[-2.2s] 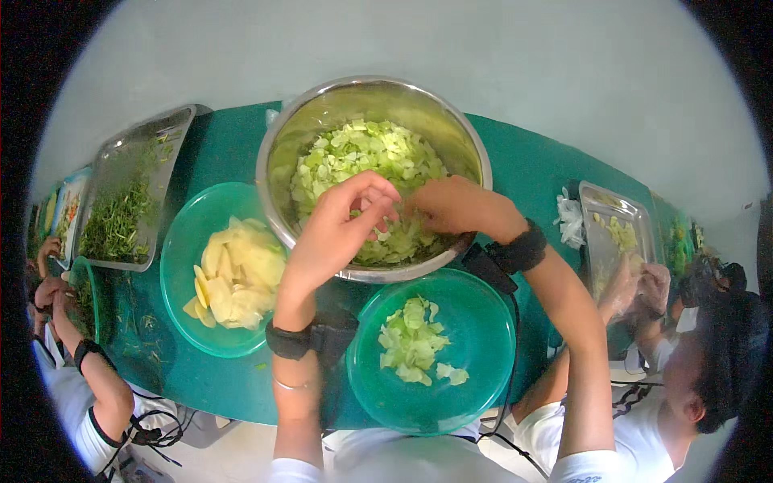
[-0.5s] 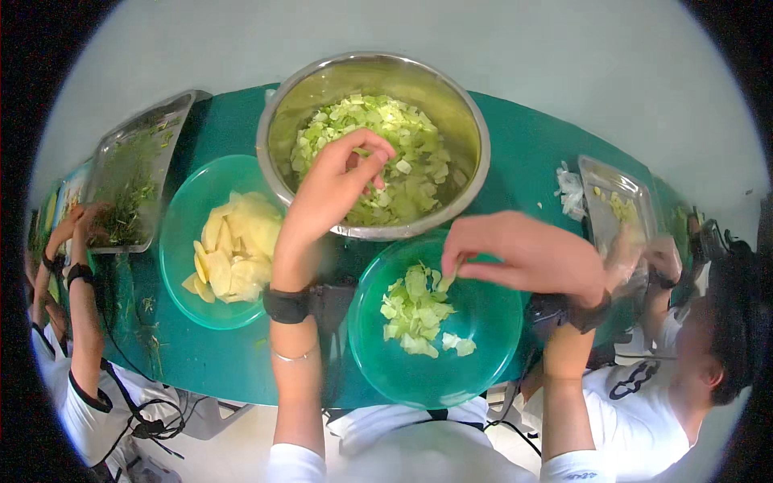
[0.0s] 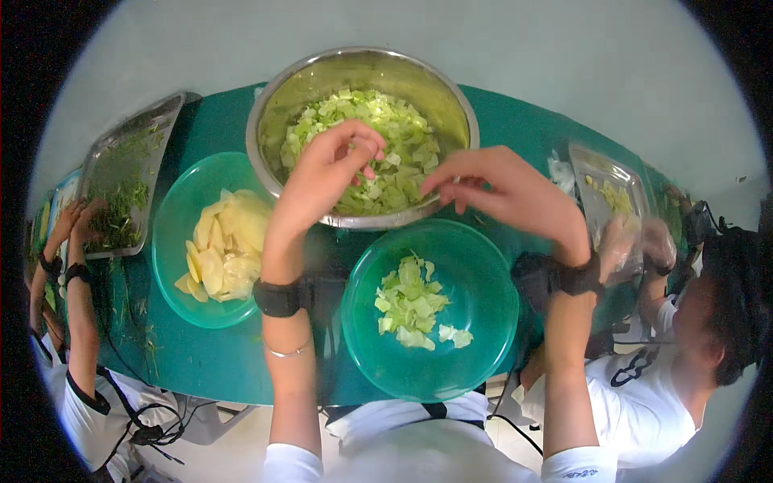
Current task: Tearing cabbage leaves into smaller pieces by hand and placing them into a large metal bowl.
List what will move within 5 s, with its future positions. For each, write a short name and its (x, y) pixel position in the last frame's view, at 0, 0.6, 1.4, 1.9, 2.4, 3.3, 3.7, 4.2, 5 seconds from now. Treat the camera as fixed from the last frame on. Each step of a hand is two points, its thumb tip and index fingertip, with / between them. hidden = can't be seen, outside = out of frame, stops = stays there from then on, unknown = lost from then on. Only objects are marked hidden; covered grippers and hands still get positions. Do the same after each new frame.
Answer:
pale cabbage leaf piece: hidden hidden hidden hidden hidden (405, 171) (385, 162) (382, 160) (390, 180)
left hand: (377, 144)/(383, 149) (379, 156)/(385, 160) (380, 156)/(382, 161) (377, 156)/(381, 162) (378, 162)/(378, 165) (377, 162)/(376, 161) (384, 176)/(376, 147) (369, 166)/(359, 151) (363, 176)/(360, 173)
right hand: (452, 206)/(432, 199) (417, 198)/(411, 191) (420, 187)/(403, 166) (423, 168)/(415, 156) (425, 181)/(415, 170) (412, 193)/(403, 177) (393, 181)/(377, 157) (393, 163)/(386, 157) (405, 190)/(401, 176)

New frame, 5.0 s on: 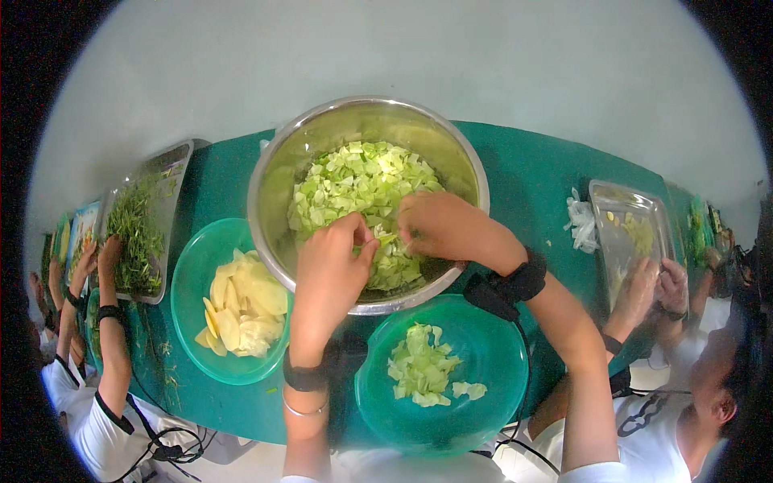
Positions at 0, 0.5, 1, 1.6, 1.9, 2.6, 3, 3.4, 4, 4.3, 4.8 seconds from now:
pale cabbage leaf piece: (400, 238) (401, 230) (399, 224) (397, 228) (397, 230) (428, 331) hidden hidden hidden hidden hidden
small green cabbage piece: hidden hidden hidden hidden hidden (377, 231) (392, 225) (400, 223) hidden hidden hidden
left hand: (369, 242)/(366, 239) (365, 241)/(362, 234) (369, 240)/(368, 230) (370, 241)/(372, 233) (364, 244)/(369, 235) (364, 225)/(377, 220) (370, 228)/(391, 215) (381, 233)/(401, 216) (377, 240)/(387, 222) (377, 239)/(386, 225) (383, 235)/(390, 229)
right hand: (415, 248)/(411, 233) (409, 230)/(406, 224) (402, 225)/(400, 223) (406, 222)/(409, 222) (403, 228)/(407, 221) (444, 328)/(430, 314) (437, 370)/(417, 350) (414, 231)/(413, 208) (432, 235)/(430, 235) (434, 233)/(439, 227) (448, 245)/(446, 236)

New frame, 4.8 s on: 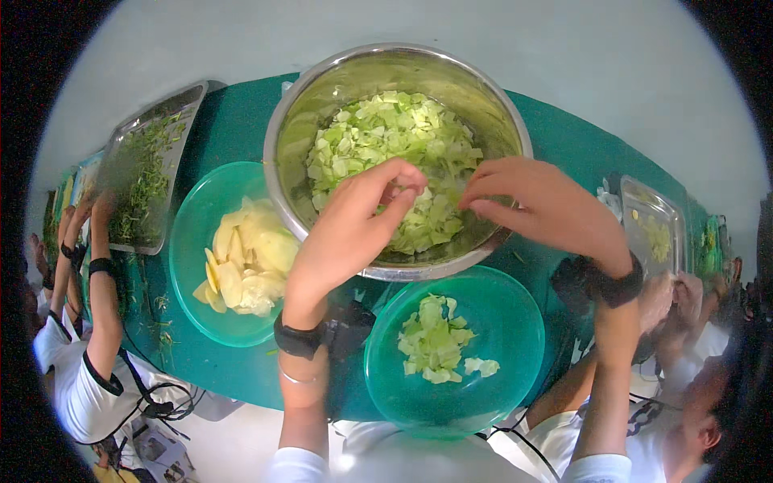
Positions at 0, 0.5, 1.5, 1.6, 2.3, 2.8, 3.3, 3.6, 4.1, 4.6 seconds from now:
left hand: (411, 197)/(418, 191) (405, 191)/(399, 191) (394, 195)/(399, 180) (394, 194)/(399, 180) (401, 199)/(395, 186) (402, 200)/(391, 195) (402, 191)/(394, 184) (400, 194)/(393, 186) (404, 198)/(397, 191) (409, 196)/(401, 189)
right hand: (482, 218)/(478, 207) (458, 363)/(461, 356) (457, 230)/(441, 209) (457, 229)/(441, 208) (430, 192)/(418, 180) (451, 192)/(438, 177) (444, 195)/(445, 185) (446, 206)/(444, 196) (443, 203)/(443, 193) (421, 208)/(419, 201)

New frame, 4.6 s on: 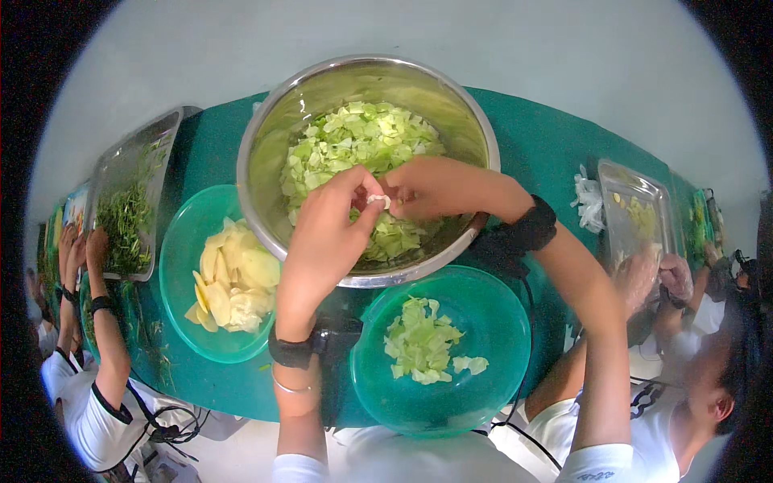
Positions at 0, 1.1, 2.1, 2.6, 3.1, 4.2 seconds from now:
left hand: (380, 203)/(372, 198) (384, 198)/(375, 183) (378, 210)/(380, 172) (368, 198)/(365, 159) (375, 201)/(379, 183) (367, 187)/(373, 184)
right hand: (396, 214)/(394, 207) (395, 159)/(389, 141) (388, 200)/(385, 167) (404, 191)/(405, 185) (422, 210)/(418, 206) (443, 290)/(431, 277)

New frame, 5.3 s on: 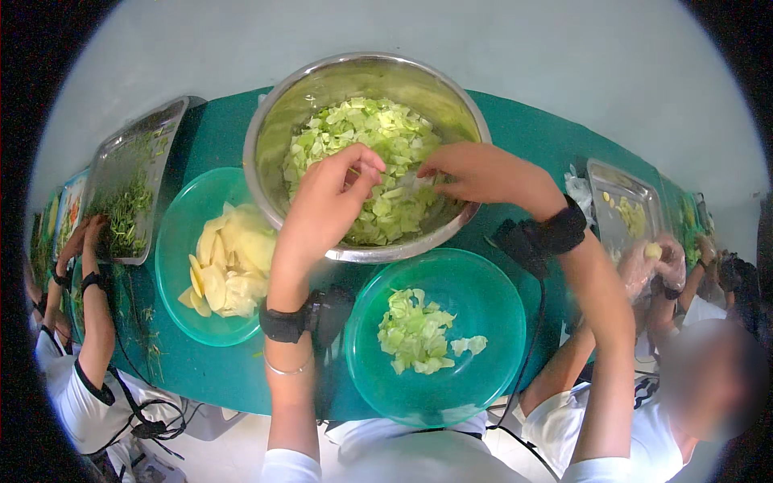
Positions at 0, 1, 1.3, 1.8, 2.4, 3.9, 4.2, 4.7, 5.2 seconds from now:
left hand: (370, 169)/(375, 171) (366, 174)/(372, 171) (362, 169)/(370, 169) (360, 165)/(364, 167) (362, 170)/(365, 164) (377, 181)/(372, 178) (376, 180)/(372, 179) (380, 183)/(378, 181) (385, 182)/(383, 182)
right hand: (434, 189)/(421, 177) (402, 168)/(392, 159) (399, 174)/(385, 162) (428, 215)/(430, 203) (394, 192)/(379, 185) (396, 169)/(388, 156) (416, 190)/(406, 177) (421, 194)/(406, 181) (413, 178)/(402, 163)

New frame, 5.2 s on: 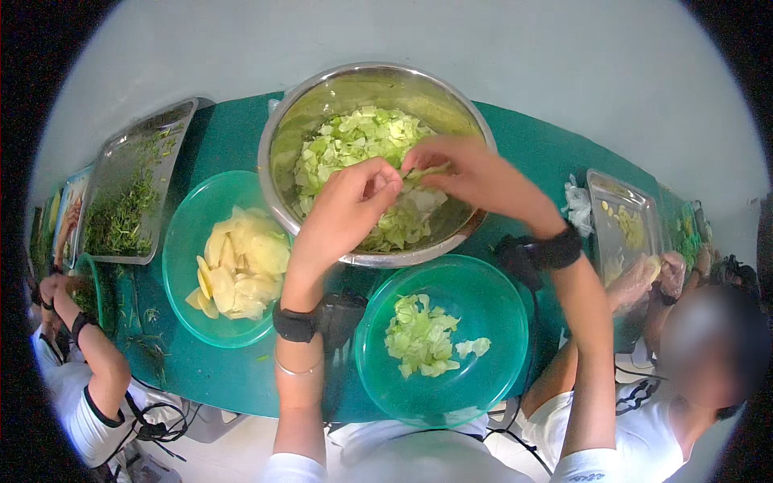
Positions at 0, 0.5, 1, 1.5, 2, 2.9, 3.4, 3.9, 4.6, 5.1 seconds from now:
thin green cabbage leaf piece: (423, 174) (436, 189) (425, 174) (403, 304) hidden hidden hidden hidden hidden hidden
pale cabbage leaf fragment: hidden hidden hidden hidden hidden hidden hidden hidden (412, 214) (404, 183)
left hand: (396, 190)/(394, 190) (397, 188)/(398, 188) (397, 189)/(396, 180) (393, 190)/(391, 184) (389, 182)/(391, 178) outside outside/(375, 446) (387, 193)/(371, 175) (377, 173)/(378, 168) (378, 179)/(376, 174)
right hand: (424, 187)/(413, 172) (439, 194)/(427, 181) (436, 190)/(419, 172) (433, 343)/(403, 331) (464, 261)/(444, 244) (471, 205)/(459, 188) (471, 200)/(462, 185) (441, 199)/(432, 185) (416, 221)/(413, 213) (407, 186)/(404, 176)

